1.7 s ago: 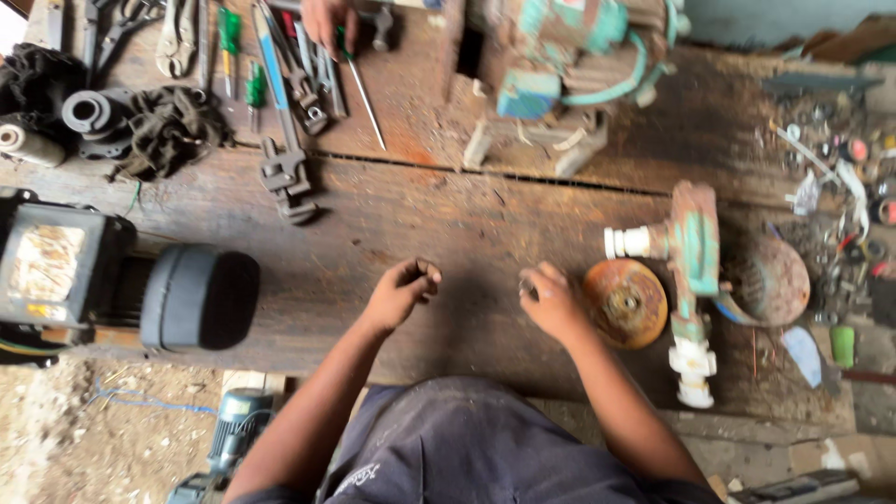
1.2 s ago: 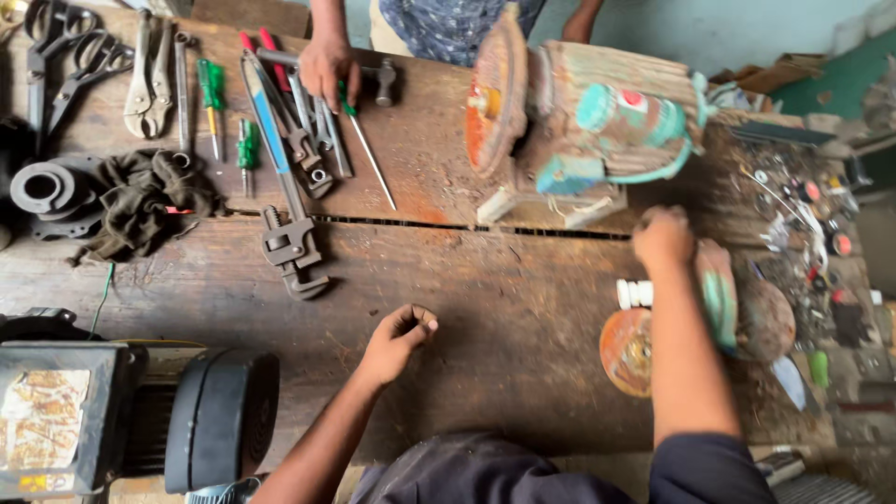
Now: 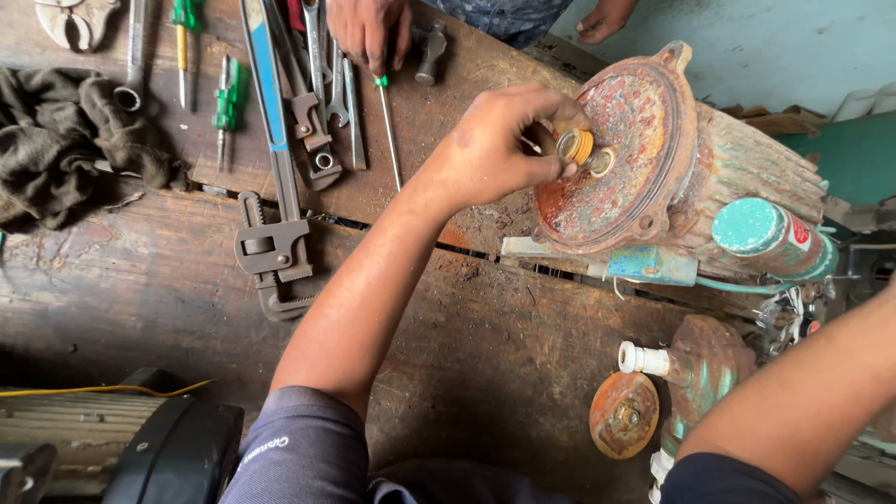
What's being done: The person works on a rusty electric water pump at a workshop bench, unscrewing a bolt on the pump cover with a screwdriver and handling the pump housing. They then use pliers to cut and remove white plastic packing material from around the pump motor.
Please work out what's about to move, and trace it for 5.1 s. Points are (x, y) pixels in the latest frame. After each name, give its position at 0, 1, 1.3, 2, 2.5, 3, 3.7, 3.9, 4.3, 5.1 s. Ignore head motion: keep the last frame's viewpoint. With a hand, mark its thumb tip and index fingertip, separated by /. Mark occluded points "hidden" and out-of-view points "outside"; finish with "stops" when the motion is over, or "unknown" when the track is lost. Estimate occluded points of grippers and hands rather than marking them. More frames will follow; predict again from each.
orange spring shaft seal: (575, 146) (498, 370) (669, 338) hidden hidden hidden (698, 270) stops
left hand: (566, 168)/(575, 118) (484, 392)/(495, 357) (464, 404)/(468, 384) (480, 307)/(481, 301) (601, 178)/(606, 140) (612, 144)/(596, 149) (582, 168)/(574, 157) (539, 208)/(513, 208) (577, 393)/(582, 371) outside/(733, 433)
right hand: (842, 220)/(862, 210) (518, 413)/(528, 390) (668, 360)/(681, 343) (715, 246)/(727, 237) (882, 266)/outside (845, 297)/(864, 294) (730, 354)/(741, 349) (708, 378)/(726, 368) (648, 467)/(679, 427) (755, 450)/(794, 403)

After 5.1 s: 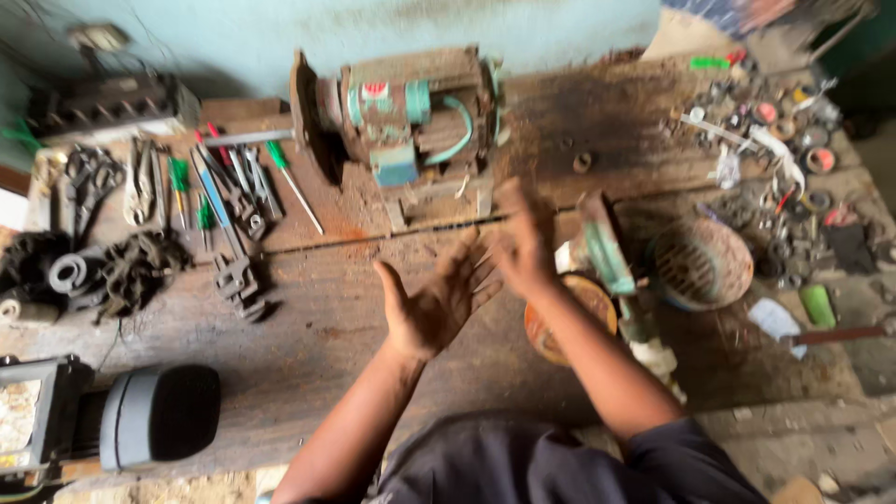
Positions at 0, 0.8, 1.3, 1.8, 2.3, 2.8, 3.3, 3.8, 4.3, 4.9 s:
left hand: (373, 263)/(472, 232) (493, 329)/(594, 294) (800, 390)/(871, 344) outside outside outside outside outside outside outside
right hand: (481, 233)/(501, 185) (571, 409)/(578, 362) outside outside outside outside outside outside outside outside

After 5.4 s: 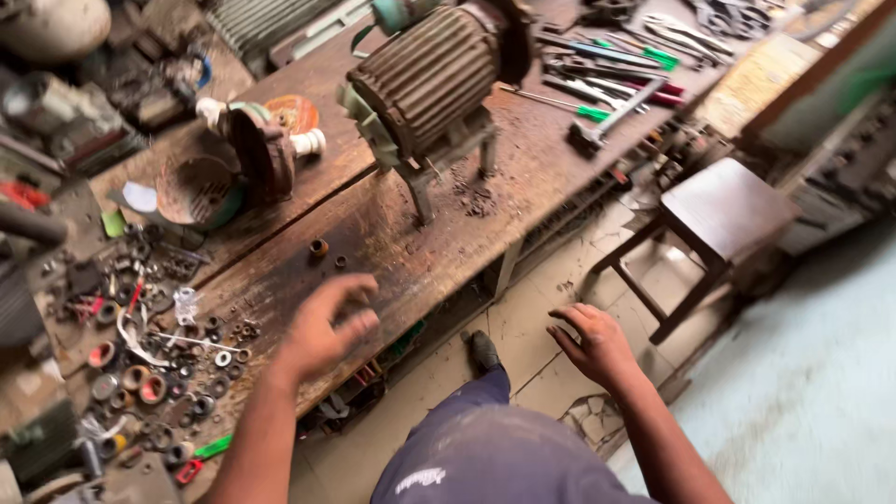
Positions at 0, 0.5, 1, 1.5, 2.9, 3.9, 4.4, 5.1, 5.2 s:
rusty electric pump motor with stand: (434, 81) (434, 81) (412, 124) (425, 111) (429, 97) (419, 121) (425, 119) (449, 164) (450, 174)
left hand: (374, 321)/(371, 286) (331, 127)/(347, 120) (311, 169)/(330, 153) (404, 195)/(389, 195) outside/(364, 11) (352, 36)/(327, 55) (354, 30)/(334, 53) (353, 138)/(342, 161) (356, 158)/(350, 182)
right hand: (551, 330)/(554, 314) (545, 120)/(564, 74) (495, 53)/(501, 18) outside (510, 81)/(505, 86) (483, 81)/(477, 87) (480, 77)/(475, 78) stops

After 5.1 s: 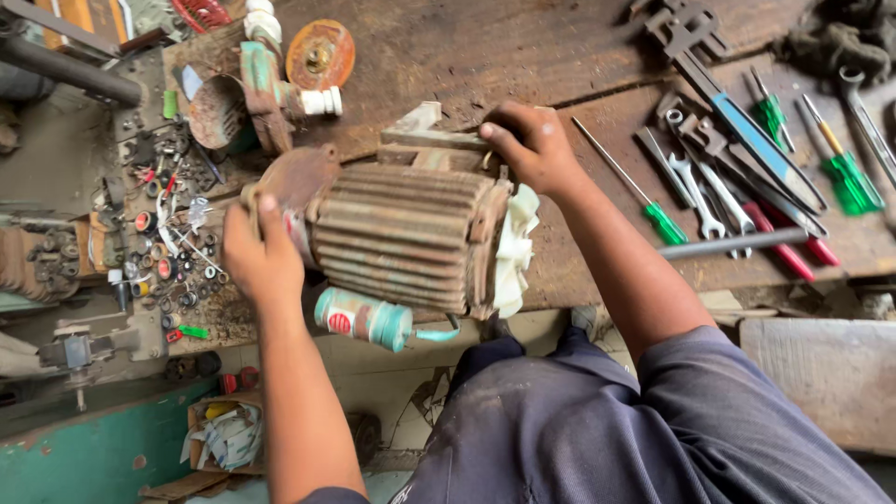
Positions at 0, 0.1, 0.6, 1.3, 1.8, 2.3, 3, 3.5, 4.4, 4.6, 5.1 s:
rusty electric pump motor with stand: (399, 238) (395, 250) (393, 273) (413, 264) (417, 255) (419, 266) (402, 262) (409, 251) (399, 254) (397, 258) (425, 276)
steel ball-peen hammer: (707, 248) (707, 248) (707, 248) (707, 248) (707, 248) (664, 246) (610, 281) (606, 215) (612, 221) stops
slim steel chisel: (664, 165) (664, 165) (664, 165) (664, 165) (664, 165) (664, 165) (664, 165) (664, 165) (659, 168) (647, 218) (537, 307)
left hand: (268, 199)/(263, 210) (270, 219)/(267, 232) (286, 240)/(290, 248) (329, 242)/(328, 241) (315, 236)/(311, 230) (400, 274)/(359, 256) (490, 236)/(455, 201) (492, 235)/(455, 207) (489, 233)/(454, 208) (490, 237)/(453, 210) (476, 313)/(464, 308)
right hand: (482, 129)/(489, 131) (480, 141)/(487, 143) (475, 196)/(479, 194) (473, 214)/(478, 210) (560, 252)/(571, 223) (688, 279)/(695, 239) (619, 302)/(633, 277) (618, 226)/(616, 208) (669, 183)/(671, 177) (668, 246)/(651, 226) (545, 322)/(539, 299)

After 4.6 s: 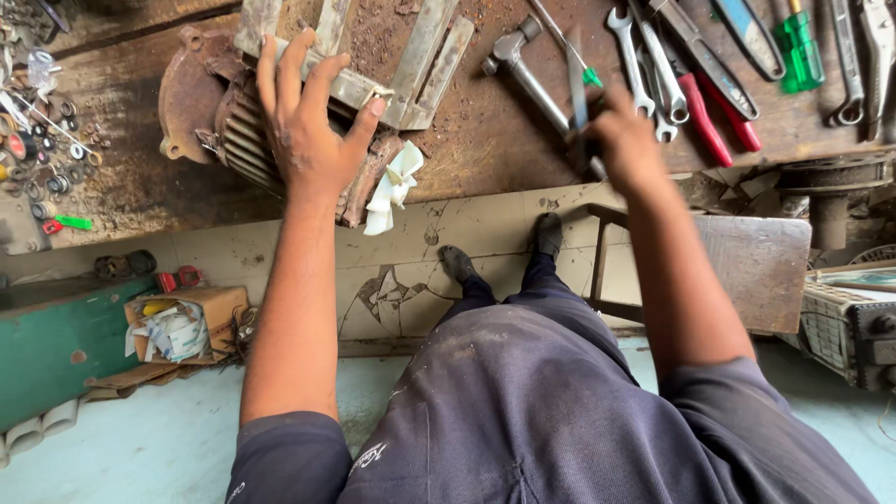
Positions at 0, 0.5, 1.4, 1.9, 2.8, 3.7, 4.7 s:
rusty electric pump motor with stand: (269, 126) (366, 210) stops
steel ball-peen hammer: (532, 87) (532, 87) (532, 87) (532, 87) (484, 129) (471, 124) (479, 155)
slim steel chisel: (577, 91) (438, 190) (439, 181) (451, 182) (461, 182) (466, 177) (477, 193)
left hand: (385, 103)/(343, 68) (370, 196)/(357, 191) (446, 195)/(464, 199) (460, 184)/(479, 179) (453, 178)/(474, 181) (461, 171)/(482, 176) (473, 182)/(490, 182)
right hand: (598, 127)/(584, 104) (453, 208)/(446, 182) (463, 207)/(455, 182) (481, 207)/(459, 177) (510, 158)/(506, 133) (498, 148)/(486, 108) (511, 176)/(497, 139)

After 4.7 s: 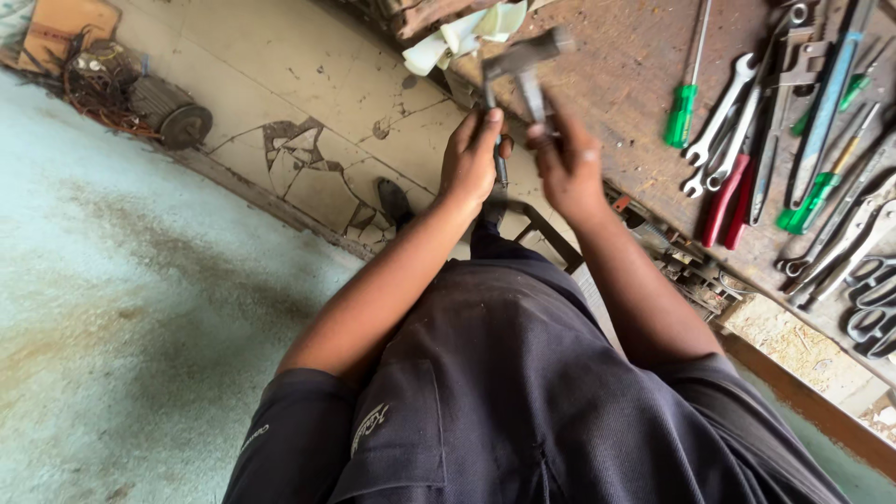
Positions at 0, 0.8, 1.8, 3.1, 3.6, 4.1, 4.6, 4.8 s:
steel ball-peen hammer: (531, 84) (568, 74) (560, 59) (565, 67) (561, 63) (549, 62) (587, 39) (583, 37)
slim steel chisel: (493, 119) (487, 76) (497, 72) (505, 67) (506, 68) (515, 64) stops
left hand: (498, 105)/(508, 119) (480, 81)/(499, 106) (498, 87)/(519, 107) (503, 82)/(525, 104) (504, 84)/(528, 95) (512, 79)/(537, 96) stops
right hand: (534, 129)/(550, 84) (562, 118)/(579, 69) (556, 103)/(581, 52) (562, 116)/(589, 72) (556, 108)/(581, 61) (561, 96)/(576, 54) (590, 92)/(619, 41) (587, 93)/(613, 43)

